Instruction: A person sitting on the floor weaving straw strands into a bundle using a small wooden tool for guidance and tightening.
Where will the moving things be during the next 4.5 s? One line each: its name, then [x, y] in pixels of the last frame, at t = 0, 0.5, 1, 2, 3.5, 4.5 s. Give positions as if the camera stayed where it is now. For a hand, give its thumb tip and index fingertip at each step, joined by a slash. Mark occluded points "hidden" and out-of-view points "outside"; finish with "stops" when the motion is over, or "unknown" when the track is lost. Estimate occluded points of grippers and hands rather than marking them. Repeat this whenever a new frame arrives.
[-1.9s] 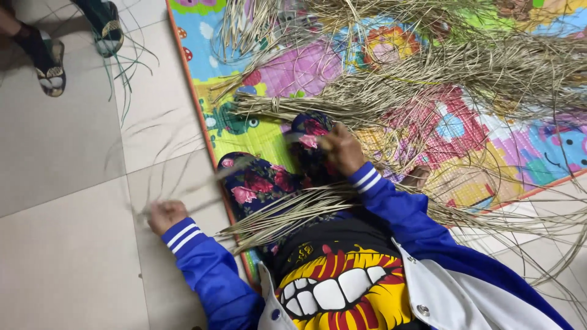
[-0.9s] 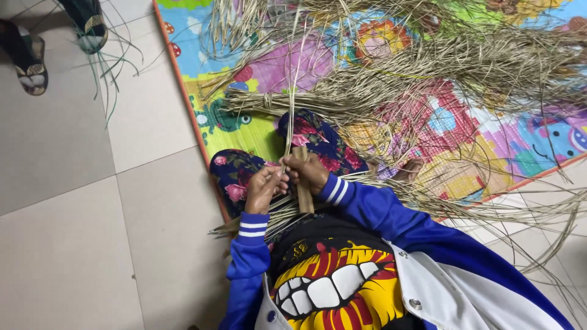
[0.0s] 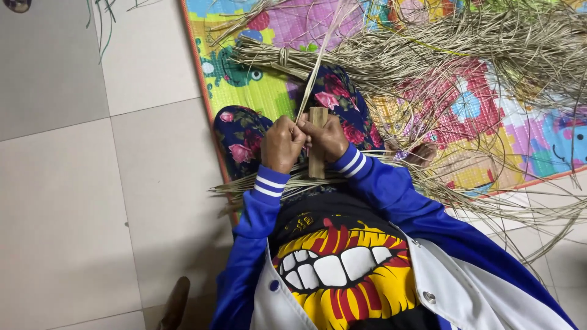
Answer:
flat wooden tool: [317, 143] [327, 132] [325, 135] [322, 142] [323, 140] [337, 108]
small bunch of straw strands: [313, 78] [329, 91] [322, 83] [332, 83] [317, 81] [328, 94]
left hand: [296, 131]/[292, 134] [294, 136]/[291, 138] [298, 125]/[301, 129] [303, 130]/[303, 135] [310, 125]/[313, 130] [314, 146]/[321, 149]
right hand: [298, 121]/[302, 125] [316, 112]/[316, 113] [311, 115]/[313, 114] [309, 115]/[312, 118] [308, 116]/[311, 115] [330, 85]/[333, 83]

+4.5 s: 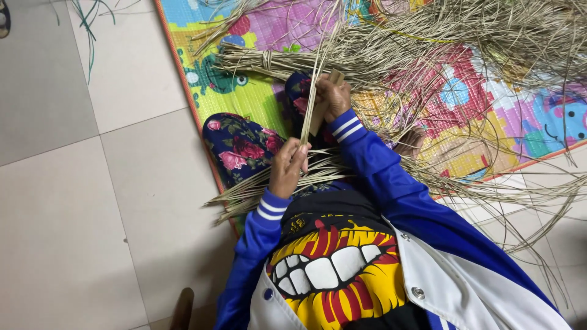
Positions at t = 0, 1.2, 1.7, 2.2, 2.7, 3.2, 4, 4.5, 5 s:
flat wooden tool: [324, 104] [337, 123] [368, 99] [298, 123] [299, 122] [285, 128] [322, 88] [365, 81] [275, 114]
small bunch of straw strands: [313, 92] [289, 116] [309, 100] [297, 83] [284, 84] [284, 73] [276, 103] [234, 111] [250, 94]
left hand: [303, 146]/[311, 149] [244, 149]/[244, 152] [242, 137]/[239, 134] [281, 118]/[278, 126] [282, 120]/[285, 113] [270, 136]/[269, 135] [248, 136]/[258, 138] [109, 165]/[120, 169] [258, 112]/[268, 108]
right hand: [314, 82]/[318, 79] [342, 76]/[341, 73] [405, 54]/[392, 68] [281, 110]/[291, 113] [281, 104]/[296, 110] [266, 122]/[283, 122] [308, 58]/[317, 65] [361, 48]/[365, 50] [266, 112]/[281, 110]

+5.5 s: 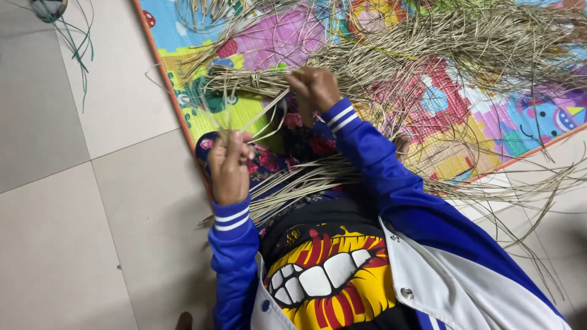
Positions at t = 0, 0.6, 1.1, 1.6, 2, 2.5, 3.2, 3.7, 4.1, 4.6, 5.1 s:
flat wooden tool: [304, 103] [389, 106] [348, 95] [267, 141] [273, 120] [312, 81] [375, 50] [292, 136] [430, 56] [309, 123] [251, 153]
small bunch of straw strands: [261, 117] [211, 149] [188, 102] [289, 97] [266, 137] [256, 143] [260, 120] [262, 106] [282, 114] [264, 117] [282, 112]
left hand: [234, 132]/[247, 136] [32, 222]/[27, 216] [213, 119]/[220, 116] [253, 146]/[250, 152] [273, 150]/[261, 174] [218, 232]/[215, 240] [82, 214]/[77, 220] [284, 148]/[288, 156] [174, 178]/[184, 192] [257, 136]/[265, 154] [240, 155]/[239, 177]
right hand: [284, 80]/[296, 89] [392, 78]/[396, 79] [355, 67]/[355, 78] [254, 137]/[259, 132] [255, 121]/[270, 121] [306, 50]/[310, 60] [361, 24]/[362, 25] [265, 106]/[256, 115] [463, 15]/[454, 12] [305, 89]/[297, 106] [241, 152]/[245, 148]

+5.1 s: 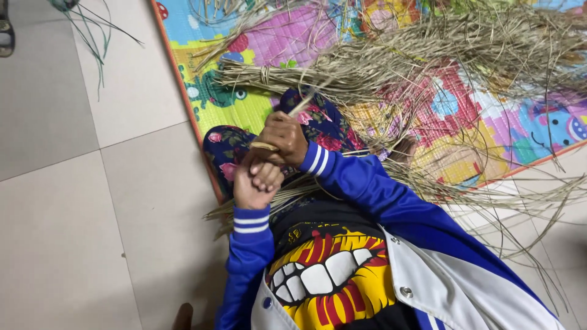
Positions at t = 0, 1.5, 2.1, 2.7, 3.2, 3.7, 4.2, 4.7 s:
flat wooden tool: [262, 149] [266, 155] [308, 112] [278, 117] [275, 128] [323, 100] [324, 115] [326, 130]
small bunch of straw strands: [295, 110] [301, 121] [267, 154] [221, 122] [248, 137] [229, 145] [239, 134] [270, 138]
left hand: [251, 150]/[249, 173] [268, 167]/[264, 169] [211, 213]/[249, 232] [192, 130]/[199, 109] [271, 149]/[279, 156] [140, 202]/[144, 201] [228, 156]/[246, 159] [263, 146]/[274, 153]
right hand: [253, 148]/[256, 144] [264, 159]/[278, 159] [292, 104]/[305, 112] [269, 104]/[273, 113] [265, 125]/[272, 124] [309, 90]/[321, 100] [388, 20]/[400, 41] [311, 107]/[309, 119]

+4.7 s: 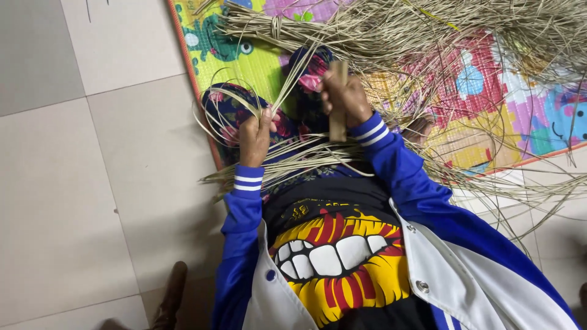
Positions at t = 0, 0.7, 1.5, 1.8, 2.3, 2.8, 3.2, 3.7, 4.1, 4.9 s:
flat wooden tool: [338, 101] [327, 106] [299, 97] [277, 116] [331, 58] [309, 101] [272, 120] [305, 71] [305, 103] [314, 71]
small bunch of straw strands: [275, 103] [290, 109] [259, 113] [254, 113] [296, 121] [271, 109] [292, 98] [256, 104] [254, 79] [269, 120]
left hand: [267, 112]/[278, 120] [288, 112]/[295, 117] [277, 122]/[279, 125] [277, 131]/[278, 129] [287, 145]/[293, 152] [261, 122]/[274, 131] [255, 126]/[257, 137] [236, 127]/[253, 136] [271, 117]/[266, 131] [258, 138]/[251, 146]
right hand: [325, 72]/[320, 86] [308, 82]/[311, 96] [284, 98]/[304, 105] [271, 117]/[288, 122] [318, 46]/[323, 57] [284, 96]/[285, 94] [261, 110]/[256, 106] [291, 53]/[296, 58] [283, 99]/[296, 106] [306, 68]/[320, 73]

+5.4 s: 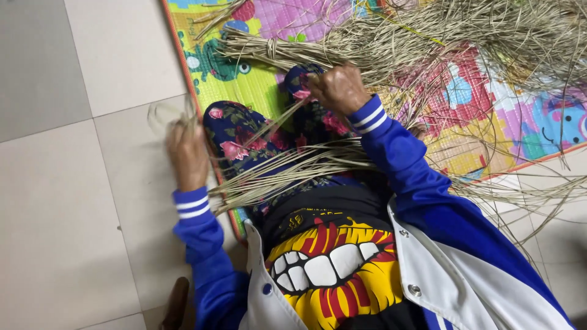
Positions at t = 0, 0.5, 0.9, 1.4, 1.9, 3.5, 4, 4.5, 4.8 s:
flat wooden tool: [316, 90] [309, 110] [389, 44] [312, 103] [286, 100] [386, 50] [297, 112] [291, 124] [297, 102]
small bunch of straw strands: [252, 139] [252, 115] [247, 107] [270, 107] [259, 101] [71, 207] [236, 103] [253, 106] [246, 113]
left hand: [200, 129]/[200, 118] [253, 122]/[252, 108] [251, 127]/[258, 126] [277, 115]/[276, 118] [277, 122]/[275, 116] [19, 238]/[27, 250] [255, 119]/[272, 133] [273, 125]/[271, 131] [259, 130]/[267, 136]
right hand: [310, 81]/[324, 92] [296, 103]/[293, 93] [375, 27]/[383, 25] [299, 99]/[313, 103] [278, 105]/[293, 102] [385, 24]/[382, 42] [282, 90]/[272, 96] [271, 110]/[287, 118] [280, 90]/[298, 100]

